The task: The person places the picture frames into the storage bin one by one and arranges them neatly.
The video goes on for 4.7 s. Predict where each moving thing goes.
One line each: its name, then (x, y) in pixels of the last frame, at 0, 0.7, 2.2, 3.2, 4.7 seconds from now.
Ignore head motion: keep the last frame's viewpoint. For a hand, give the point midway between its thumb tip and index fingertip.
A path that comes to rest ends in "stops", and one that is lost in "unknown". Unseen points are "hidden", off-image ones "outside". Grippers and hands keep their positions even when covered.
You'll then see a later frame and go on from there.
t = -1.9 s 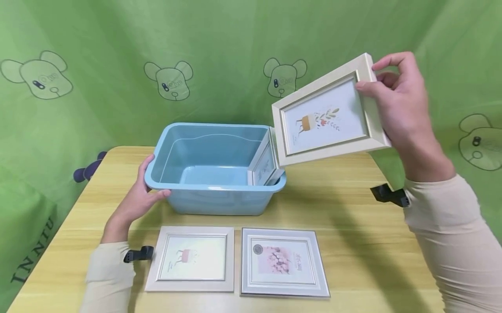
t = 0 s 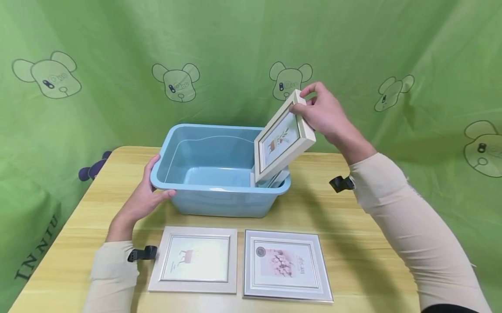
cream picture frame with deer print: (282, 139) (275, 145) (267, 155) (263, 161) (260, 164)
right hand: (307, 104) (298, 111) (286, 123) (281, 133) (278, 138)

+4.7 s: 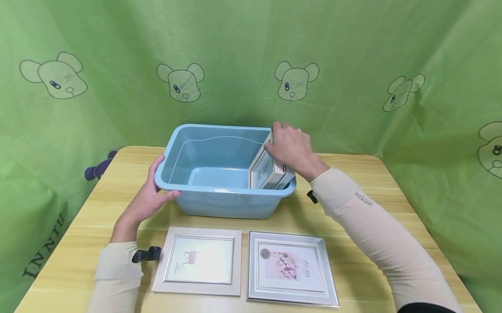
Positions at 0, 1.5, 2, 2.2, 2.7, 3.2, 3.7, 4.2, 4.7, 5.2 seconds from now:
right hand: (283, 139) (286, 143) (292, 152) (297, 158) (307, 184) (314, 204) (321, 224) (327, 242) (334, 250) (334, 258)

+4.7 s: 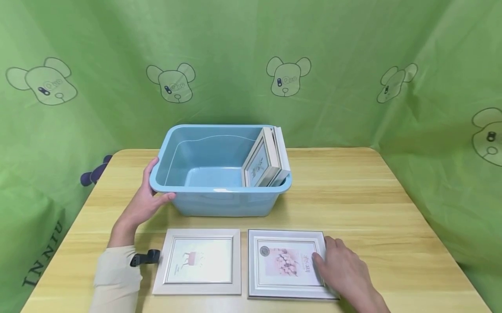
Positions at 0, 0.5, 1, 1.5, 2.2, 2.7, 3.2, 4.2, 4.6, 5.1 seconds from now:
white picture frame with pink flower print: (290, 263) (290, 262) (291, 262) (295, 260) (300, 262) (300, 260) (309, 255) (334, 233) (333, 212) (328, 180)
right hand: (332, 244) (333, 252) (334, 250) (337, 242) (339, 238) (339, 234) (351, 228) (406, 211) (414, 194) (410, 164)

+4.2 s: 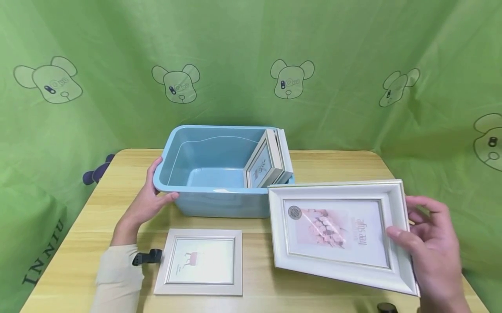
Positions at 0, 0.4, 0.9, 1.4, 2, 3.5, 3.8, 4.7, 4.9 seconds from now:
white picture frame with pink flower print: (338, 234) (337, 213) (334, 180) (320, 158) (304, 145) (277, 133) (273, 136) (264, 143) (262, 146)
right hand: (409, 214) (417, 196) (414, 166) (390, 142) (365, 126) (307, 106) (301, 108) (285, 112) (283, 114)

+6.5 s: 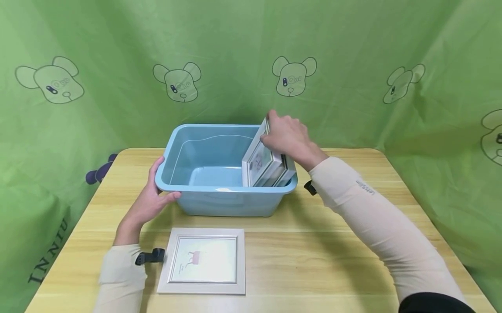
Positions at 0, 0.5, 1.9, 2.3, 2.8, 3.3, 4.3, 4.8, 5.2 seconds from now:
pale beige picture frame with deer print: (203, 260) (203, 260) (203, 260) (203, 260) (203, 260) (203, 260) (205, 260) (215, 263) (220, 266)
right hand: (278, 128) (276, 133) (274, 138) (267, 172) (266, 200) (255, 219) (246, 241) (256, 237) (263, 238)

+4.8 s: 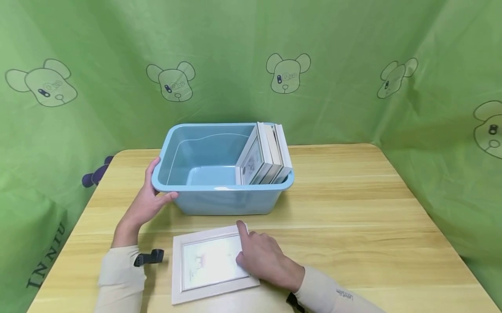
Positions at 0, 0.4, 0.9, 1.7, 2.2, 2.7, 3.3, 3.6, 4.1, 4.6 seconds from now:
pale beige picture frame with deer print: (214, 262) (219, 264) (223, 262) (226, 259) (236, 258) (241, 248) (259, 221) (265, 210) (272, 178) (269, 155)
right hand: (254, 235) (262, 235) (262, 236) (256, 224) (262, 223) (273, 213) (302, 190) (312, 178) (322, 151) (316, 129)

